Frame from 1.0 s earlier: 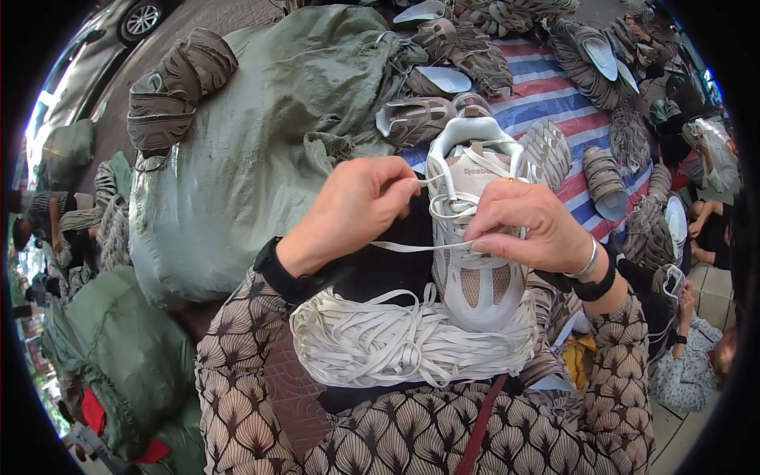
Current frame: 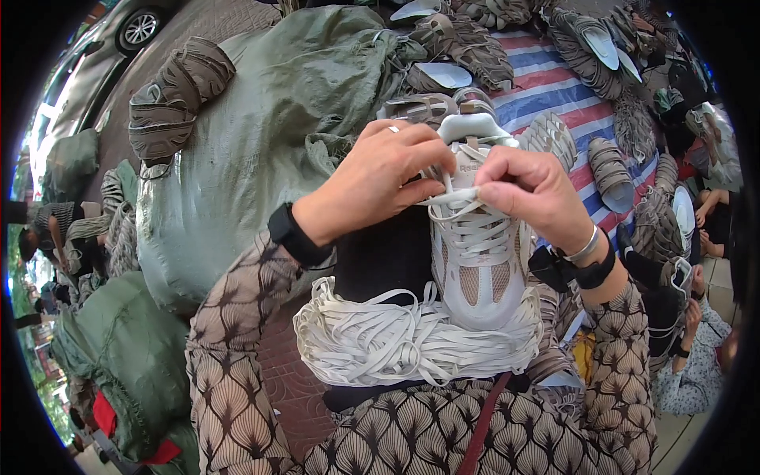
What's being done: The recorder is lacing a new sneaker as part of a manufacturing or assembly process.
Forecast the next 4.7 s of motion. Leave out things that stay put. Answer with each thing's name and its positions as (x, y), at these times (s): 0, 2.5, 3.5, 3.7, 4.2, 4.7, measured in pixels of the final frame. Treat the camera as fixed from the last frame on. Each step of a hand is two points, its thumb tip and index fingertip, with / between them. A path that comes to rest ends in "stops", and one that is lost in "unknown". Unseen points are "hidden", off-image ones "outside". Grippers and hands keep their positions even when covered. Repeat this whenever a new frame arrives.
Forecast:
stack of laced white and beige sneaker uppers: (477, 232) (449, 187) (477, 82) outside (544, 94) (598, 130)
flat white shoelace: (457, 199) (436, 158) (501, 77) (507, 68) (511, 61) hidden
left hand: (437, 189)/(440, 176) (474, 287)/(491, 213) (473, 254)/(387, 57) (507, 55)/outside (489, 117)/(546, 78) (414, 120)/(433, 86)
right hand: (481, 198)/(480, 197) (475, 208)/(488, 165) (586, 129)/(560, 70) (581, 103)/(563, 21) (580, 118)/(563, 98) (588, 158)/(590, 151)

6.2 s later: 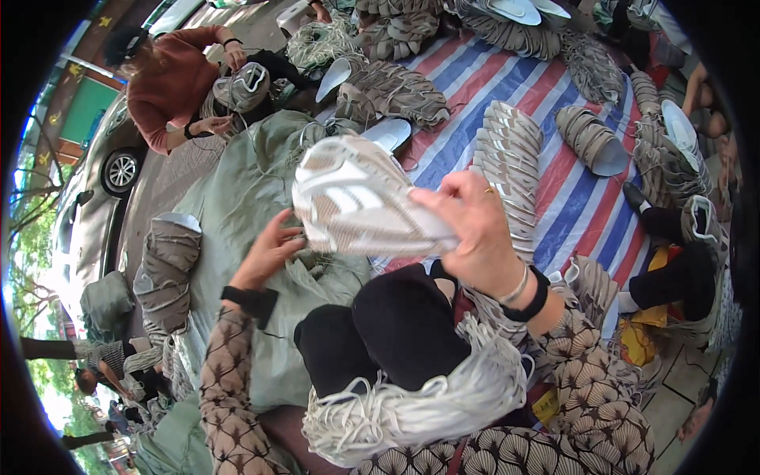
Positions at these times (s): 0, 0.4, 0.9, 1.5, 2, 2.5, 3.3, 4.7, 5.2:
stack of white and beige Reebok sneaker uppers: (368, 204) (404, 319) (392, 340) (390, 338) (390, 338) (390, 338) (390, 338) (391, 325) (400, 317)
flat white shoelace: hidden hidden hidden (455, 428) (461, 474) (313, 417) (421, 347) (397, 342) (399, 339)
left hand: (300, 245)/(297, 219) (352, 320)/(334, 259) (355, 336)/(323, 301) (430, 438)/(430, 424) outside outside (344, 406)/(351, 415) (388, 352)/(380, 342) (397, 353)/(387, 343)
right hand: (440, 235)/(416, 201) (416, 400)/(417, 390) (468, 403)/(466, 391) (476, 428)/(477, 421) (523, 450)/(512, 439) unknown

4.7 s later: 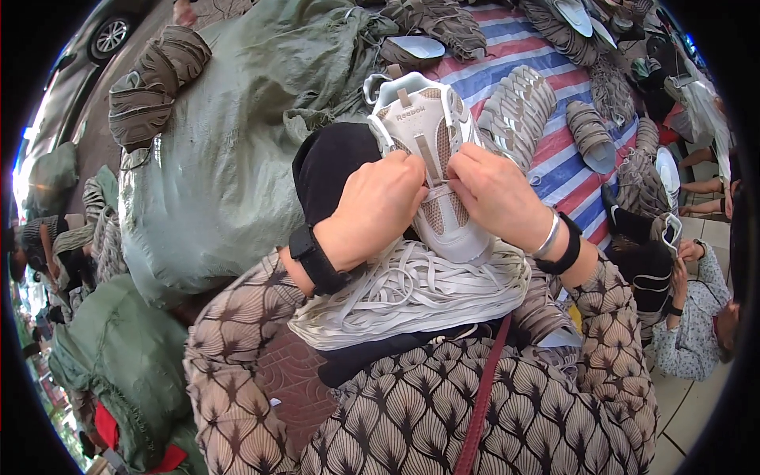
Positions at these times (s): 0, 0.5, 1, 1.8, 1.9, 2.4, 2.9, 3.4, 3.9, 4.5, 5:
flat white shoelace: (437, 183) (438, 183) (436, 168) (457, 172) (447, 166) (424, 178) (441, 169) (451, 171) (451, 168) stops
left hand: (421, 195)/(417, 181) (427, 202)/(419, 187) (432, 184)/(420, 177) (410, 143)/(402, 142) (353, 136)/(347, 119) (103, 356)/(98, 356) (182, 196)/(179, 182) (412, 184)/(407, 185) stops
right hand: (461, 182)/(463, 177) (452, 186)/(455, 179) (452, 177)/(453, 175) (568, 144)/(560, 143) (593, 145)/(587, 147) (705, 190)/(704, 187) (672, 142)/(665, 125) (509, 184)/(508, 182) (502, 187)/(499, 191) (474, 175)/(473, 172) (470, 164)/(474, 167)

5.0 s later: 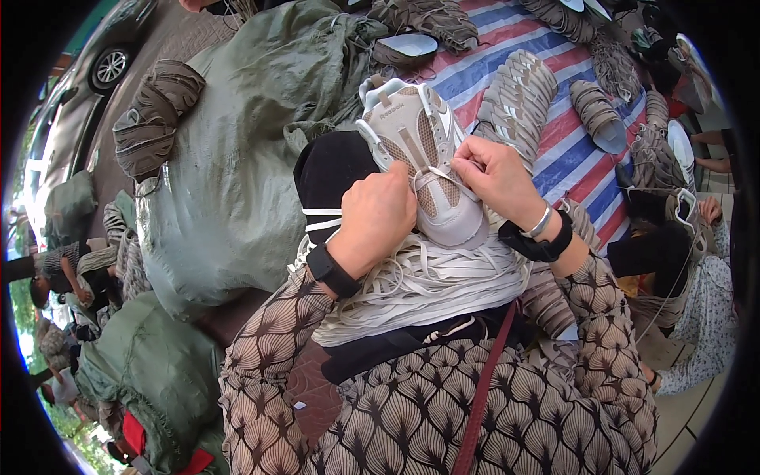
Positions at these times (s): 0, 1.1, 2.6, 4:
stack of white and beige Reebok sneaker uppers: (425, 164) (428, 162) (437, 152) (436, 166)
flat white shoelace: (432, 172) (434, 176) (448, 167) (446, 175)
left hand: (406, 190)/(398, 191) (409, 190)/(408, 183) (435, 160)/(430, 166) (430, 170)/(425, 179)
right hand: (457, 165)/(462, 166) (461, 180)/(434, 154) (467, 160)/(464, 149) (461, 164)/(464, 164)

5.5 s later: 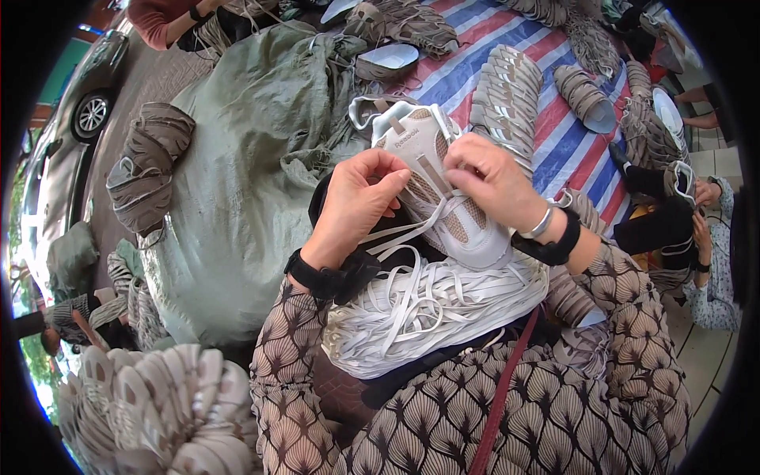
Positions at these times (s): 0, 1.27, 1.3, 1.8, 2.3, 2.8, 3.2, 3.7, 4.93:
flat white shoelace: (449, 198) (443, 196) (440, 195) (451, 194) (450, 193) (456, 190) (453, 179) (458, 192) (449, 186)
left hand: (409, 173)/(407, 176) (322, 43)/(351, 35) (307, 24)/(337, 16) (290, 10)/(293, 15) (442, 207)/(428, 208) (460, 201)/(438, 191) (435, 179)/(427, 177) (436, 232)/(436, 213) (371, 139)/(409, 160)
right hand: (450, 176)/(454, 170) outside/(290, 2) outside outside outside outside/(344, 2) outside outside (351, 61)/(368, 73)

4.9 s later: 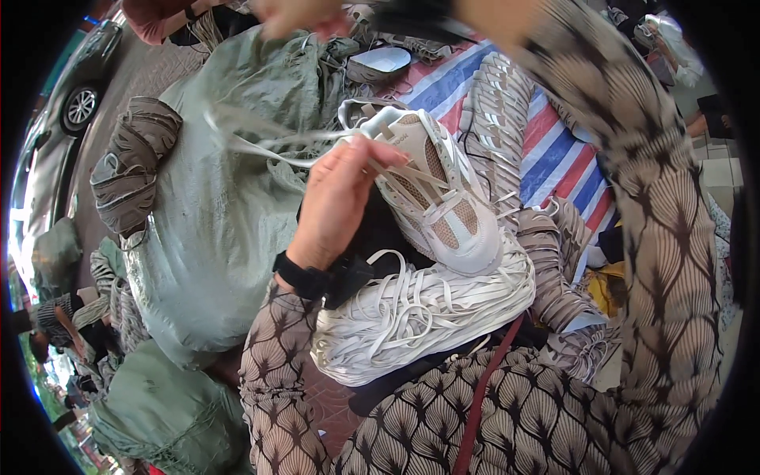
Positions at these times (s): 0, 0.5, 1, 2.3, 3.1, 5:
left hand: (363, 142)/(402, 165) (276, 126)/(293, 101) (109, 352)/(112, 347) (395, 219)/(387, 227) (401, 222)/(402, 202) unknown
right hand: (348, 59)/(365, 73) (511, 28)/(502, 48) unknown

